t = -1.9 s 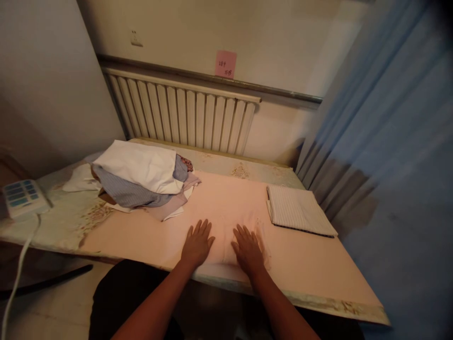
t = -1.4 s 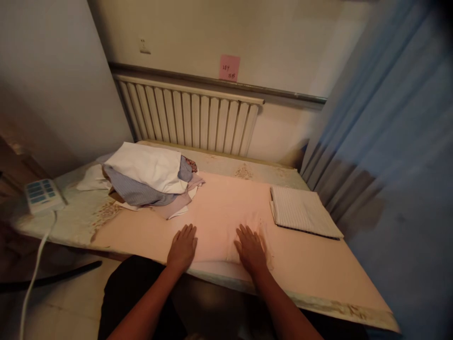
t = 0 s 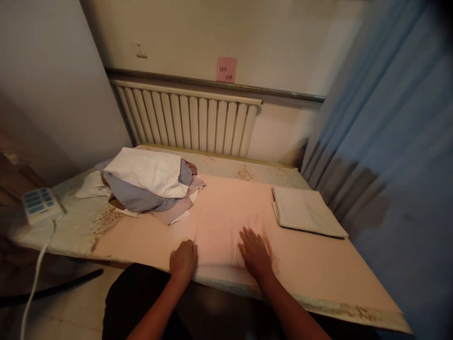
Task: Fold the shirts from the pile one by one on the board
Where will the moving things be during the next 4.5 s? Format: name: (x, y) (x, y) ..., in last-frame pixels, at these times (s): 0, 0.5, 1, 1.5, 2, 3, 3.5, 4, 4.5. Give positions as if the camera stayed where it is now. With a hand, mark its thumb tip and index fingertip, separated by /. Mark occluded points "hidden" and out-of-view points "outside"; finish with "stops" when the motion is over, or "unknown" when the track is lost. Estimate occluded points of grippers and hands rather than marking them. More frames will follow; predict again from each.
pale pink shirt: (229, 238) (234, 238) (234, 238) (234, 238) (234, 238) (243, 250) (235, 247) (239, 252) (238, 245)
left hand: (194, 245)/(193, 249) (224, 238)/(224, 226) (223, 236)/(221, 223) (216, 229)/(213, 218) (212, 250)/(213, 235) (204, 207)/(205, 211) (203, 221)/(204, 220) (229, 259)/(232, 242) (246, 269)/(252, 252)
right hand: (243, 245)/(240, 233) (242, 245)/(240, 233) (234, 228)/(233, 218) (255, 224)/(256, 217) (264, 255)/(262, 240) (288, 206)/(284, 205) (271, 226)/(267, 219) (264, 255)/(260, 241) (293, 249)/(287, 252)

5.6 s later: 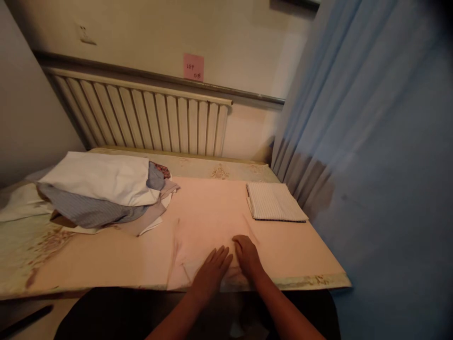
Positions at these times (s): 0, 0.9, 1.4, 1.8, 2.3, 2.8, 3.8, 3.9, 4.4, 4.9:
left hand: (218, 269)/(232, 256) (209, 281)/(219, 266) (209, 283)/(219, 259) (201, 285)/(217, 259) (199, 283)/(216, 260) (194, 284)/(211, 263) (186, 289)/(204, 269) (185, 290)/(204, 269) (184, 291)/(203, 269) (183, 292)/(198, 264)
right hand: (239, 243)/(233, 239) (237, 264)/(230, 258) (222, 270)/(215, 257) (221, 273)/(216, 257) (220, 275)/(216, 259) stops

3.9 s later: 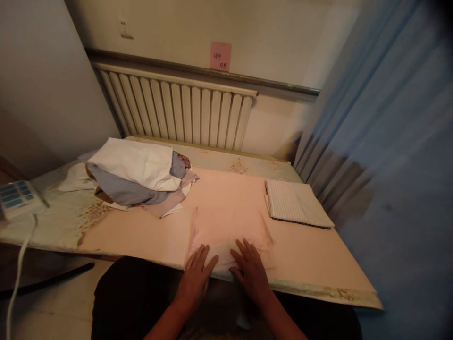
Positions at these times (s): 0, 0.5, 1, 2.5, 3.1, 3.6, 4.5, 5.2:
left hand: (200, 273)/(218, 257) (198, 273)/(217, 257) (198, 274)/(213, 251) (204, 270)/(213, 252) (198, 272)/(213, 254) (197, 272)/(210, 255) (192, 275)/(202, 253) (222, 253)/(226, 244)
right hand: (234, 266)/(231, 252) (234, 266)/(231, 251) (235, 265)/(231, 252) (237, 267)/(232, 253) (237, 266)/(232, 253) (234, 268)/(229, 252) (210, 282)/(206, 257) (213, 268)/(206, 255)

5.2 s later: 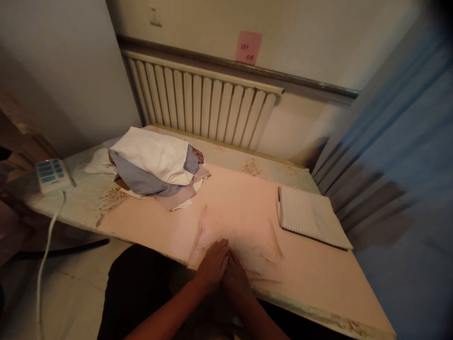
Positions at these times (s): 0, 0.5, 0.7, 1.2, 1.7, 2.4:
left hand: (227, 257)/(232, 248) (228, 250)/(234, 245) (228, 249)/(234, 244) (228, 251)/(233, 242) (229, 254)/(235, 243) (221, 248)/(223, 233)
right hand: (217, 269)/(211, 255) (216, 269)/(211, 252) (218, 269)/(211, 254) (226, 271)/(221, 256) (234, 274)/(231, 254) (251, 265)/(251, 251)

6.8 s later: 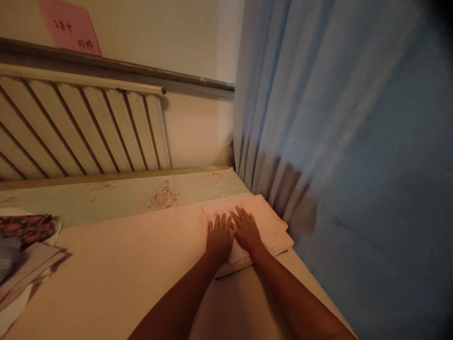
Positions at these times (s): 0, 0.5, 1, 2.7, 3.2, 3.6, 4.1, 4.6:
white shirt: (8, 212) (8, 212) (8, 212) outside outside outside outside outside
left hand: (231, 231)/(231, 218) (212, 264)/(211, 245) outside outside outside outside outside outside
right hand: (233, 224)/(230, 213) (236, 225)/(234, 214) (200, 253)/(198, 245) outside (148, 320)/(159, 314) (109, 287)/(112, 279) (106, 287)/(105, 284) (67, 265)/(67, 273)

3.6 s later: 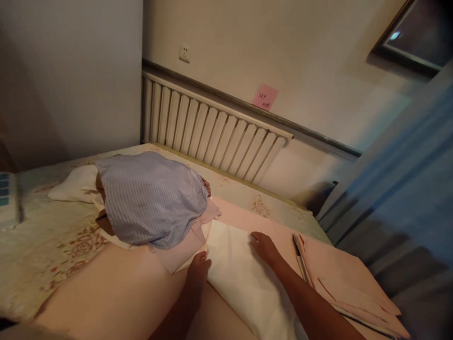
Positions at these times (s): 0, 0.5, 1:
right hand: (254, 242)/(250, 238) (248, 241)/(244, 238) (266, 218)/(265, 222)

